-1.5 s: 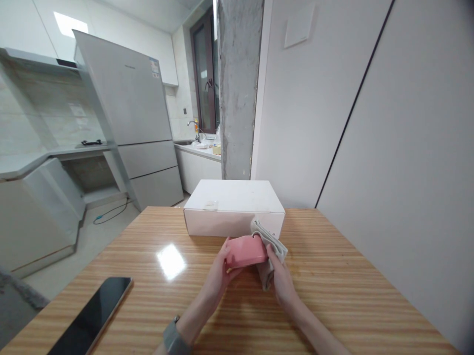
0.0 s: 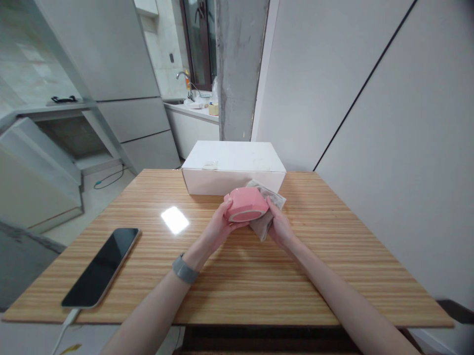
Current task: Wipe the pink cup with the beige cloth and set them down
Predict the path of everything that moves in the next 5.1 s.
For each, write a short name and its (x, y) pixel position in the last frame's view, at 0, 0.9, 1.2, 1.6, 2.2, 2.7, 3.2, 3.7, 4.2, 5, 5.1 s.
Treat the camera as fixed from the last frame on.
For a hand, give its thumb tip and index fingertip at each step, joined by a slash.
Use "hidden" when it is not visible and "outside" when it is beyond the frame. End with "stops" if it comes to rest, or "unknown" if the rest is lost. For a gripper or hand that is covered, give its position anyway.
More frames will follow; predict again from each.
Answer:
pink faceted cup: (247, 205) (241, 207) (245, 208) (247, 212) (248, 225) (243, 215) (239, 206) (242, 209) stops
beige cloth: (267, 208) (267, 203) (267, 201) (272, 199) (264, 196) (266, 198) (262, 208) stops
left hand: (232, 199)/(241, 195) (241, 206)/(227, 192) (232, 201)/(229, 190) (247, 208)/(234, 192) (238, 205)/(255, 216) (228, 196)/(249, 203) (249, 212)/(232, 190) (247, 211)/(228, 189) (253, 223)/(239, 190) (246, 208)/(230, 190) (245, 206)/(231, 193)

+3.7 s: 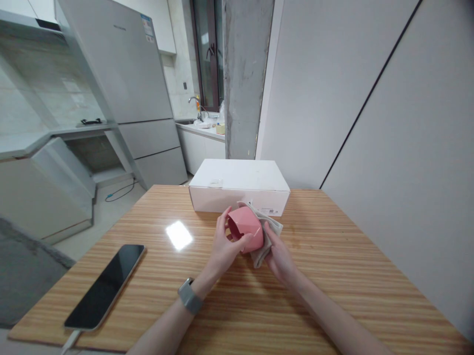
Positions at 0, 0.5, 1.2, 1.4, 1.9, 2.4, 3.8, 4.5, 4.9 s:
pink faceted cup: (245, 230) (247, 229) (243, 228) (245, 232) (240, 226) (245, 230) (323, 241) (316, 242) (316, 242)
beige cloth: (265, 234) (266, 231) (266, 230) (266, 230) (266, 230) (343, 320) (359, 313) stops
left hand: (250, 233)/(232, 208) (256, 245)/(242, 211) (249, 230)/(233, 210) (248, 227)/(235, 213) (251, 242)/(240, 209) (256, 244)/(240, 209) (348, 260)/(327, 226) (233, 280)/(236, 290) (236, 286)/(237, 296)
right hand: (264, 219)/(253, 217) (266, 219)/(255, 216) (263, 225)/(251, 219) (265, 226)/(254, 220) (274, 220)/(264, 218) (341, 284)/(331, 293) (356, 263)/(358, 254) (249, 286)/(248, 298) (249, 287)/(249, 298)

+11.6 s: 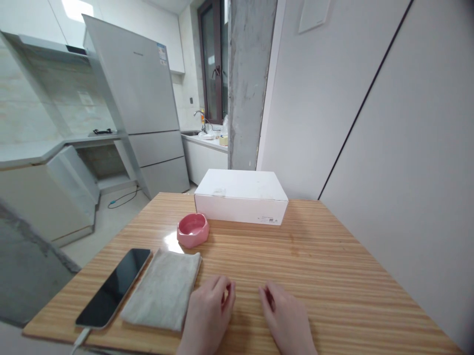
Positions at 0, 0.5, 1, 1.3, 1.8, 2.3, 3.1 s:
left hand: (229, 285)/(231, 296) (238, 292)/(241, 303) (238, 293)/(241, 304) (239, 294)/(242, 304) (239, 294)/(242, 304) (239, 295)/(243, 305) (203, 231)/(182, 208)

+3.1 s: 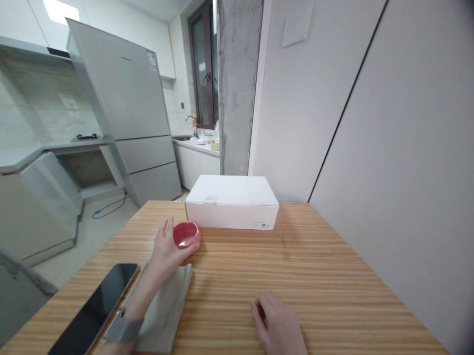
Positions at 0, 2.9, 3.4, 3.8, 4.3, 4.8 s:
pink faceted cup: (186, 237) (240, 234) (249, 245) (243, 257) (243, 240) (235, 261)
beige cloth: (164, 310) (267, 224) (265, 223) (254, 237) (258, 231) (247, 248)
left hand: (194, 240)/(172, 218) (251, 247)/(235, 220) (237, 229)/(248, 230) (238, 228)/(247, 229) (249, 243)/(240, 228) (238, 229)/(246, 239)
right hand: (255, 301)/(257, 316) (264, 228)/(262, 225) (271, 233)/(261, 226) (255, 265)/(243, 251) (253, 250)/(244, 233) (243, 277)/(230, 256)

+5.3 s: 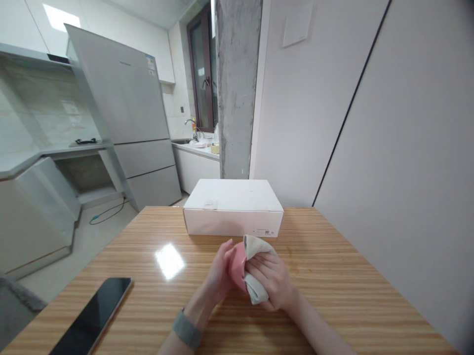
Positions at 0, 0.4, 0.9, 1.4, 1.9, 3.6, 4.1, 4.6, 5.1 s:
pink faceted cup: (239, 267) (235, 273) (247, 249) (232, 273) hidden (232, 272) (239, 257) (234, 271) (233, 267)
beige cloth: (256, 268) (250, 269) (264, 246) (249, 271) (247, 265) (249, 271) (257, 259) (250, 268) (252, 274)
left hand: (238, 241)/(254, 247) (238, 241)/(247, 248) (238, 240)/(251, 237) (233, 236)/(249, 246) unknown
right hand: (253, 293)/(239, 266) (250, 293)/(235, 269) (256, 269)/(246, 246) (248, 300)/(234, 267) (246, 290)/(232, 264) (245, 298)/(232, 270) (252, 283)/(239, 261) (248, 291)/(236, 269) (251, 300)/(237, 272)

